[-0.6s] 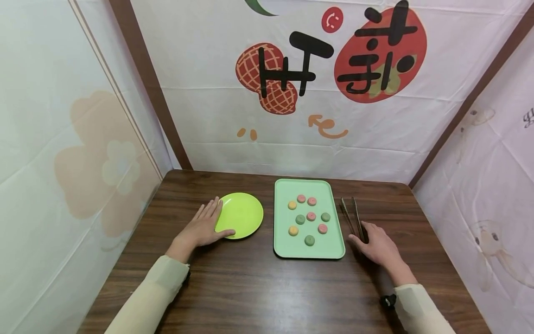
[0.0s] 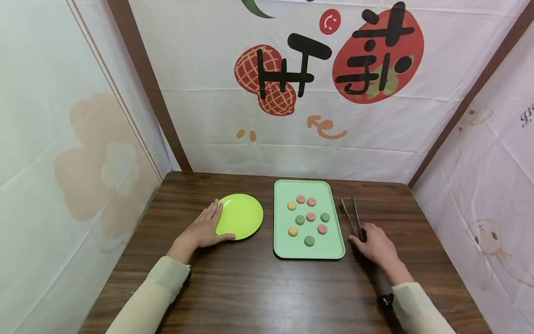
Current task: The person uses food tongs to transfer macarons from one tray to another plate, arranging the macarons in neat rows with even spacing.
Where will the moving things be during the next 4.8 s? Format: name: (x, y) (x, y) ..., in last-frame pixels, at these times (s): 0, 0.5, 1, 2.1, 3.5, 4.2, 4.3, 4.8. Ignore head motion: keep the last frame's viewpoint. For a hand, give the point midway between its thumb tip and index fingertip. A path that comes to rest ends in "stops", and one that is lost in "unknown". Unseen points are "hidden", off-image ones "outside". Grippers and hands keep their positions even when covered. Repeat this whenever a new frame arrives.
metal food tongs: (353, 218) (353, 218) (352, 219) (354, 217) (355, 211) (340, 211) (339, 211) (328, 211)
right hand: (345, 231) (346, 232) (347, 233) (354, 229) (352, 218) (337, 218) (336, 218) (327, 219)

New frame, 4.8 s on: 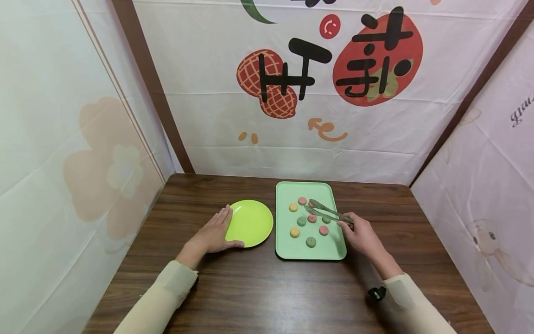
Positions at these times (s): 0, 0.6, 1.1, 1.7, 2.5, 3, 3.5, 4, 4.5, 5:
metal food tongs: (329, 212) (318, 213) (316, 214) (313, 214) (313, 214) (308, 213) (300, 212) (292, 213) (283, 214) (274, 214)
yellow macaron: (293, 207) (293, 207) (293, 207) (292, 208) (292, 207) (288, 207) (280, 207) (271, 209) (262, 210) (254, 211)
right hand: (328, 220) (317, 219) (313, 221) (312, 220) (311, 218) (307, 218) (298, 220) (290, 221) (282, 221) (274, 219)

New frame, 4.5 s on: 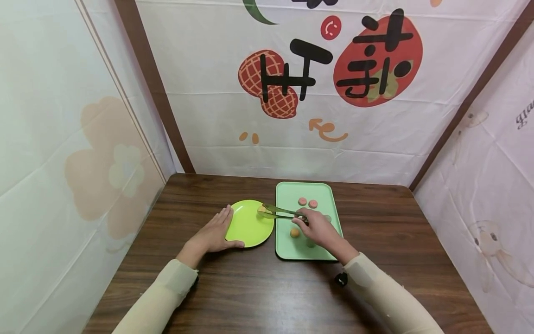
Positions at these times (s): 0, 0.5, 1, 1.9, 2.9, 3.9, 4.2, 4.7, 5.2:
metal food tongs: (283, 213) (274, 213) (267, 213) (261, 212) (264, 212) (283, 208) (290, 207) (302, 206) (310, 206)
yellow macaron: (262, 210) (254, 210) (246, 210) (240, 211) stops
right hand: (282, 220) (274, 219) (266, 218) (258, 215) (262, 216) (282, 215) (288, 212) (299, 211) (307, 211)

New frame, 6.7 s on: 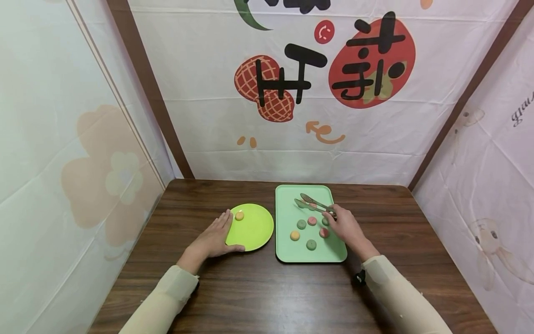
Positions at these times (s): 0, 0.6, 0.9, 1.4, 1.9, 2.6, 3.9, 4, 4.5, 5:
metal food tongs: (317, 207) (317, 207) (317, 207) (316, 207) (317, 207) (314, 207) (304, 210) (303, 210) (298, 210) (292, 212)
pink macaron: (302, 203) (302, 203) (302, 203) (302, 202) (302, 202) (300, 203) (288, 205) (287, 206) (282, 208) (276, 209)
right hand: (314, 212) (314, 212) (314, 212) (314, 212) (314, 212) (311, 213) (302, 216) (301, 217) (295, 218) (289, 219)

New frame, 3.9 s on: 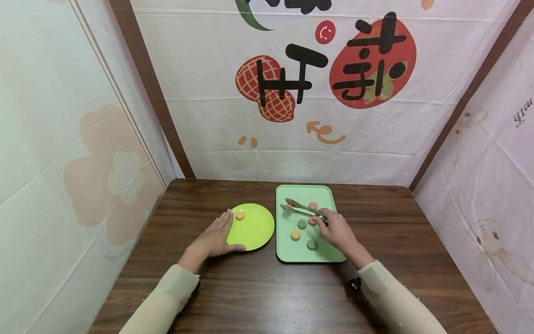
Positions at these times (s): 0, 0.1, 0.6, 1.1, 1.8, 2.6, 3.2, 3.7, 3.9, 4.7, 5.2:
metal food tongs: (305, 210) (304, 210) (298, 210) (292, 212) (283, 213) (274, 214) (270, 215) stops
pink macaron: (289, 205) (288, 206) (282, 208) (276, 209) (268, 210) (259, 211) (254, 214) stops
right hand: (303, 216) (302, 217) (296, 218) (290, 218) (282, 220) (273, 220) (269, 220) stops

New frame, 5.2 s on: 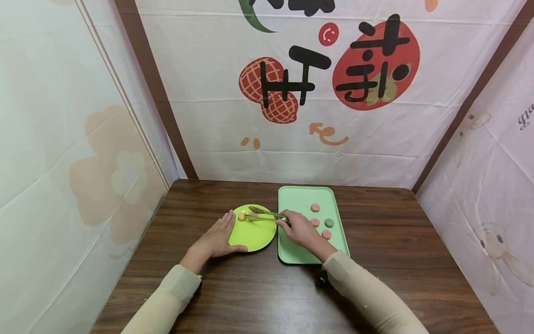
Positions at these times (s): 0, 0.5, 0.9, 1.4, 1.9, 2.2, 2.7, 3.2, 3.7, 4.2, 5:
metal food tongs: (269, 215) (271, 215) (279, 214) (291, 212) (304, 210) (313, 209) (324, 208) (331, 209) stops
right hand: (267, 221) (270, 221) (278, 220) (289, 220) (303, 217) (311, 216) (322, 215) (328, 216) stops

